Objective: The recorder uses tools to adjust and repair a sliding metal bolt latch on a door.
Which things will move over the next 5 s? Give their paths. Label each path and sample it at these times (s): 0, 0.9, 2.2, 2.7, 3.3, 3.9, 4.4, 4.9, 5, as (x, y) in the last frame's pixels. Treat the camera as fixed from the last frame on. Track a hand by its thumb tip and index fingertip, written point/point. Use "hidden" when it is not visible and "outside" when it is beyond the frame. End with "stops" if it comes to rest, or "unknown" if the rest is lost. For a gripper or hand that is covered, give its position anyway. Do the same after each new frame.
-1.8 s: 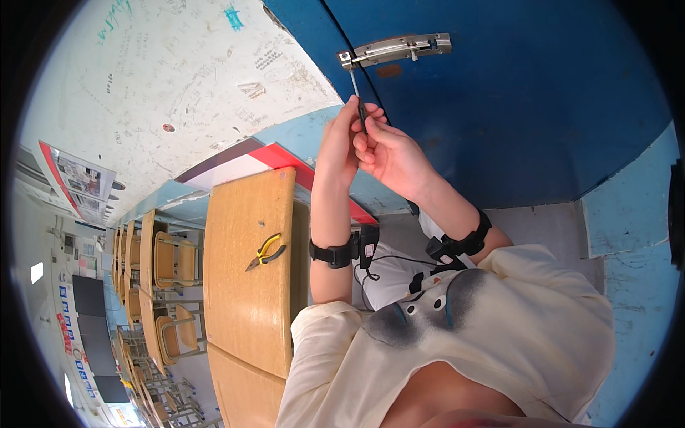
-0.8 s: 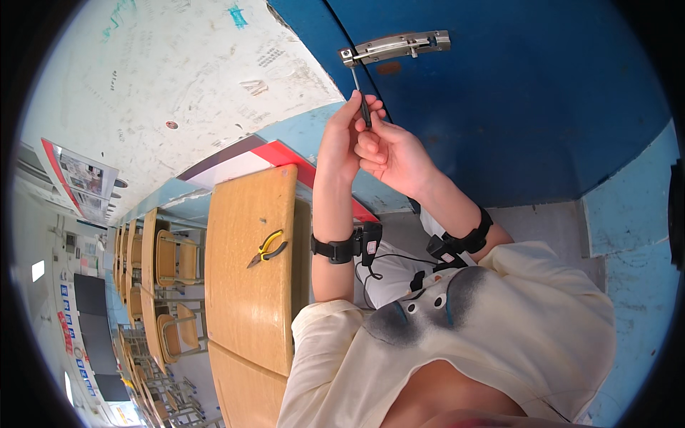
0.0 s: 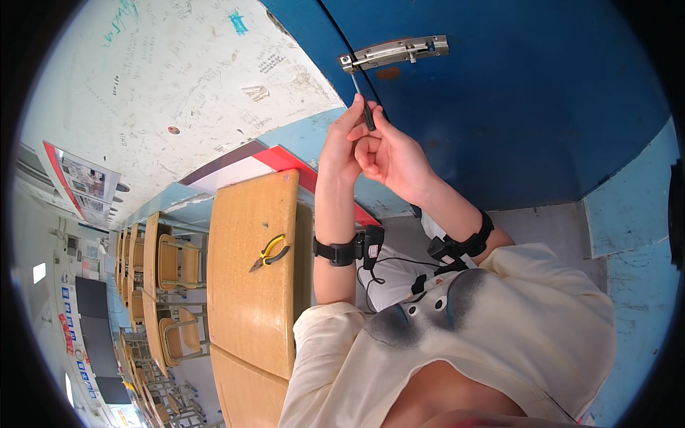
right hand: (380, 111)/(356, 138) (367, 116)/(351, 137) (378, 115)/(364, 133) (378, 115)/(360, 139) (375, 116)/(359, 140) (372, 120)/(364, 138) (370, 121)/(359, 144) (378, 118)/(366, 137) (377, 118)/(365, 136)

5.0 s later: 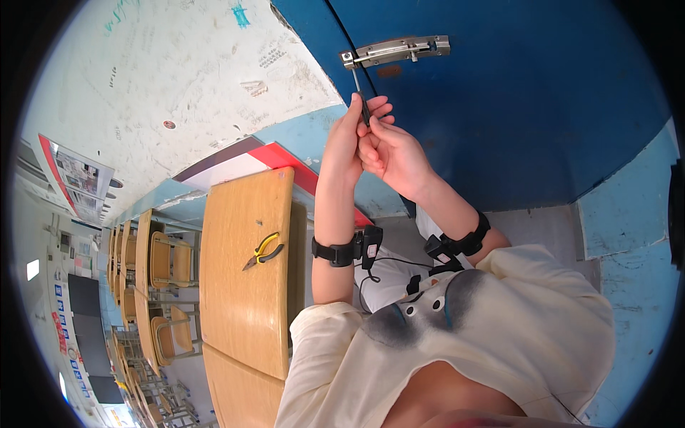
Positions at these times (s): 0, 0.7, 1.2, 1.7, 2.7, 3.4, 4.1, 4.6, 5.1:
left hand: (359, 94)/(378, 101) (353, 96)/(372, 104) (356, 95)/(369, 105) (355, 94)/(370, 104) (358, 92)/(364, 105) (354, 94)/(371, 97) (361, 91)/(366, 104) (359, 88)/(363, 102) (363, 121)/(362, 127)
right hand: (376, 115)/(364, 133) (372, 113)/(361, 130) (370, 114)/(361, 127) (367, 115)/(356, 132) (368, 114)/(361, 129) (367, 112)/(364, 135) (371, 109)/(365, 130) (365, 107)/(352, 120) (370, 104)/(354, 113)

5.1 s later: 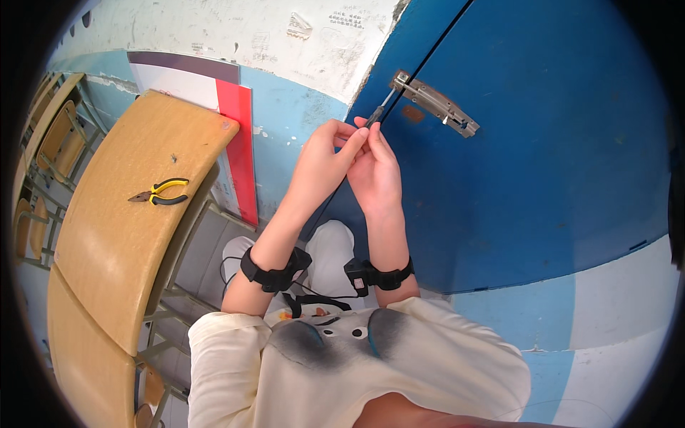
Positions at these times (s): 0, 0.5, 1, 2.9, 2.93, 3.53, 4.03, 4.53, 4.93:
left hand: (365, 133)/(352, 137) (369, 126)/(375, 141) (371, 129)/(376, 138) (377, 125)/(381, 152) (377, 125)/(381, 152) (379, 123)/(384, 156) (383, 124)/(383, 156) (384, 133)/(372, 147) (383, 135)/(367, 148)
right hand: (378, 125)/(358, 121) (387, 119)/(367, 118) (384, 116)/(373, 123) (388, 113)/(366, 123) (387, 113)/(366, 123) (388, 113)/(369, 119) (391, 112)/(367, 114) (389, 115)/(375, 117) (396, 115)/(384, 116)

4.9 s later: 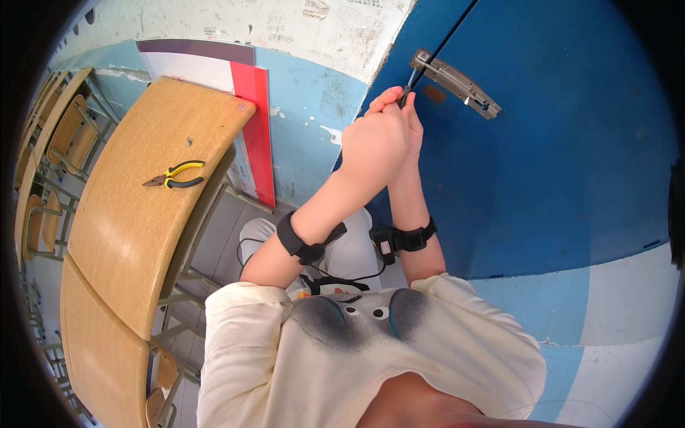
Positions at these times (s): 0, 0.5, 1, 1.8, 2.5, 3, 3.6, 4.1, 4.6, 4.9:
small black-handled screwdriver: (406, 92) (415, 82) (414, 81) (414, 76) (421, 75) (404, 68) (407, 62) (400, 62) stops
left hand: (402, 115)/(386, 128) (413, 90)/(412, 128) (416, 90)/(417, 131) (418, 73)/(419, 97) (428, 74)/(433, 94) (421, 74)/(401, 101) (409, 75)/(382, 76) (405, 71)/(381, 73) (399, 66)/(380, 85) (396, 71)/(378, 86)
right hand: (415, 95)/(403, 95) (424, 78)/(399, 87) (425, 78)/(403, 86) (426, 66)/(421, 89) (432, 66)/(424, 88) (417, 52)/(402, 64) (415, 56)/(404, 66) (415, 58)/(396, 65) (411, 53)/(390, 61) (409, 56)/(390, 60)

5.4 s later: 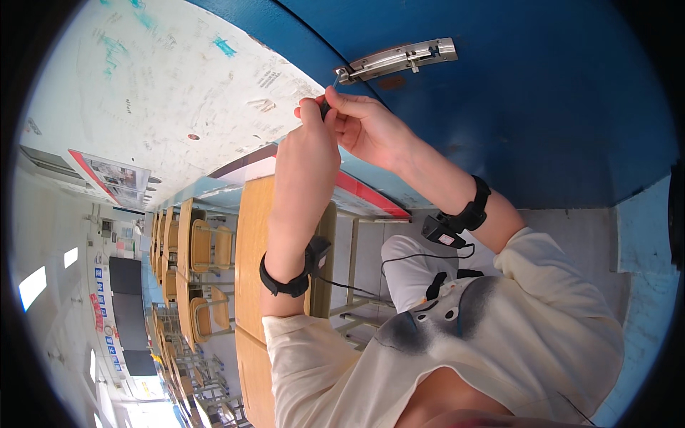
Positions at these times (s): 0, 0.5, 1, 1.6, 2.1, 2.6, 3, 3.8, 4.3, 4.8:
left hand: (331, 115)/(321, 114) (332, 109)/(331, 113) (335, 102)/(328, 110) (330, 110)/(325, 123) (336, 106)/(327, 112) (342, 106)/(325, 106) (340, 104)/(347, 114) (345, 109)/(332, 116) (344, 105)/(335, 114) (342, 108)/(330, 121)
right hand: (332, 89)/(316, 103) (335, 91)/(316, 105) (341, 85)/(320, 97) (331, 91)/(322, 101) (336, 91)/(328, 100) (342, 89)/(331, 100) (343, 87)/(328, 106) (345, 88)/(320, 99) (344, 89)/(334, 101) (340, 88)/(328, 103)

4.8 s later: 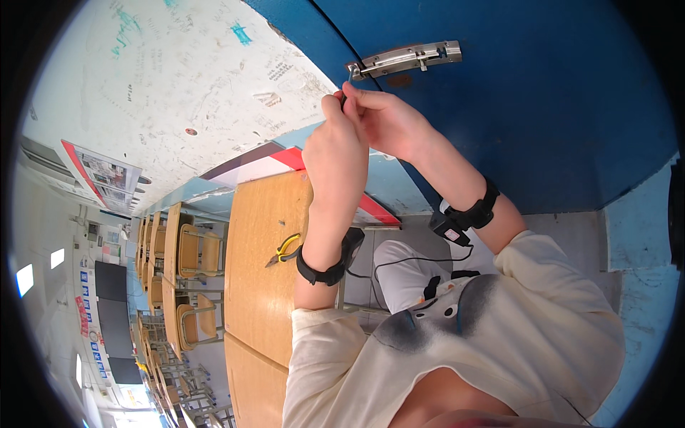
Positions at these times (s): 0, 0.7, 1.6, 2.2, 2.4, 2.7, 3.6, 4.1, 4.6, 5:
small black-handled screwdriver: (345, 95) (343, 94) (350, 87) (345, 88) (345, 91) (346, 89) (355, 85) (358, 99) (400, 128) (459, 120)
left hand: (355, 100)/(341, 113) (349, 95)/(338, 110) (357, 97)/(344, 107) (355, 92)/(340, 104) (351, 93)/(339, 107) (351, 91)/(342, 102) (365, 90)/(350, 95) (372, 140)/(359, 140) (374, 246)/(369, 247) (376, 258)/(371, 254)
right hand: (353, 82)/(341, 96) (354, 81)/(336, 94) (357, 79)/(343, 97) (352, 73)/(342, 91) (352, 73)/(345, 88) (353, 74)/(345, 91) (368, 75)/(343, 87) (362, 85)/(349, 98) (408, 126)/(396, 140) (456, 128)/(451, 134)

